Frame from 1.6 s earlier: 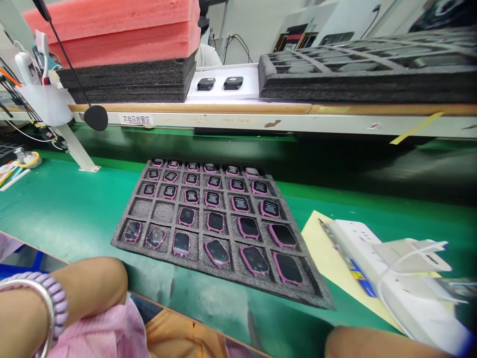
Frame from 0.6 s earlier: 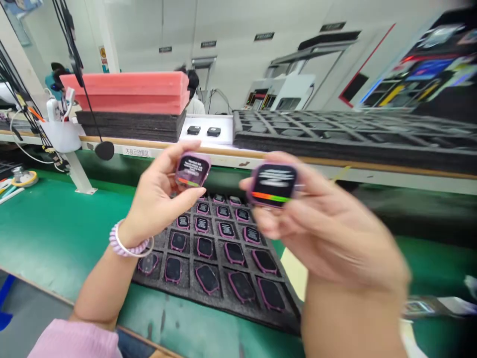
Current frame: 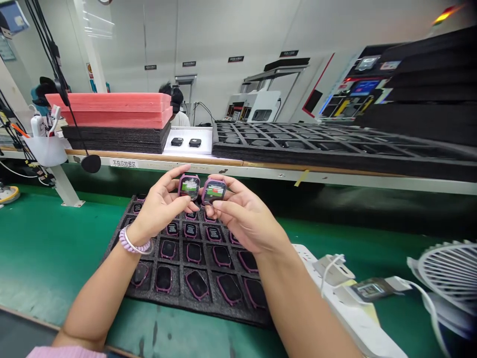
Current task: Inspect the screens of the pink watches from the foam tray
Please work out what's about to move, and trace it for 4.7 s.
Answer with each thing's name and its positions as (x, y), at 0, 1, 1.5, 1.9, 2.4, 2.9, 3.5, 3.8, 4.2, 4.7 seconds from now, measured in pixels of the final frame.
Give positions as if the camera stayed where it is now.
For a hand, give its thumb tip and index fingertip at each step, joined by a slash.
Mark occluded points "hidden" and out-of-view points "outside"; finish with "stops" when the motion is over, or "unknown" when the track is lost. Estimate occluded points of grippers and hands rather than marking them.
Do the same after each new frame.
pink smartwatch: (189, 187) (193, 191) (189, 164) (188, 126) (186, 129) (179, 165) (176, 175) stops
pink smartwatch: (215, 192) (214, 193) (211, 167) (219, 131) (226, 144) (215, 185) (229, 179) stops
left hand: (195, 198)/(191, 168) (191, 195)/(195, 177) (193, 175)/(192, 147) (196, 146)/(192, 103) (197, 155)/(190, 105) (190, 179)/(183, 145) (175, 178)/(178, 158) (174, 175)/(177, 158) (177, 181)/(178, 157) (177, 182)/(180, 158)
right hand: (210, 204)/(210, 179) (207, 200)/(209, 181) (216, 153)/(205, 154) (220, 136)/(214, 112) (224, 163)/(219, 126) (213, 194)/(211, 168) (224, 187)/(226, 163) stops

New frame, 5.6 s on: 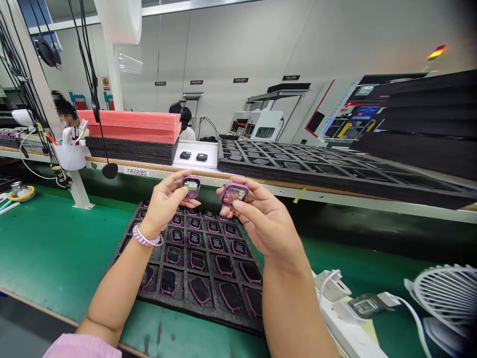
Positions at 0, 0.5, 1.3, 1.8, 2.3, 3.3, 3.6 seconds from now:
pink smartwatch: (191, 185) (187, 184) (184, 183) (186, 182) (183, 178) (169, 172) (169, 172)
pink smartwatch: (235, 194) (235, 194) (234, 195) (225, 193) (233, 190) (229, 157) (224, 158)
left hand: (192, 189)/(193, 171) (187, 189)/(189, 170) (184, 185)/(186, 167) (190, 194)/(189, 163) (190, 189)/(182, 160) (179, 181)/(167, 153) (179, 182)/(168, 154)
right hand: (230, 198)/(230, 180) (230, 198)/(229, 181) (228, 201)/(230, 181) (222, 203)/(223, 181) (231, 200)/(230, 177) (228, 169)/(227, 145) (224, 169)/(223, 146)

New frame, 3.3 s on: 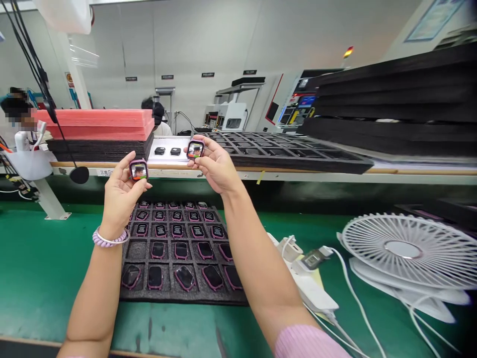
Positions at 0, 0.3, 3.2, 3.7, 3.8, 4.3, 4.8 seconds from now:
pink smartwatch: (139, 171) (138, 171) (93, 176) (116, 235) (112, 246) (113, 255) (113, 250)
pink smartwatch: (195, 150) (191, 152) (182, 201) (145, 229) (140, 240) (136, 253) hidden
left hand: (149, 179)/(135, 152) (150, 180)/(136, 153) (106, 179)/(90, 165) (123, 243)/(123, 222) (117, 253)/(119, 234) (125, 248)/(126, 231) (166, 250)/(163, 243)
right hand: (195, 162)/(193, 139) (192, 163)/(189, 140) (176, 202)/(175, 196) (145, 241)/(143, 219) (138, 251)/(135, 233) (145, 245)/(143, 232) (180, 253)/(182, 249)

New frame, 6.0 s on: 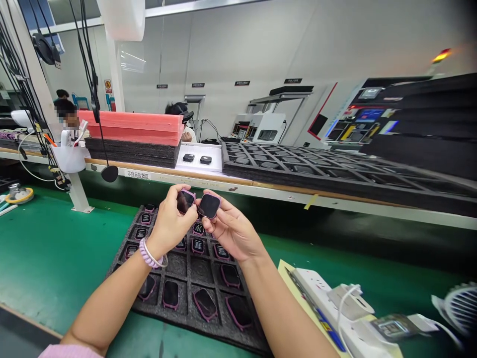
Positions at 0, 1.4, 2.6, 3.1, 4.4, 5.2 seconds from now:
pink smartwatch: (185, 201) (188, 202) (187, 202) (185, 201) (198, 203) (198, 203)
left hand: (193, 207)/(189, 190) (197, 206)/(192, 192) (198, 206)/(193, 191) (195, 203)/(190, 191) (200, 209)/(197, 193) (200, 211)/(199, 192)

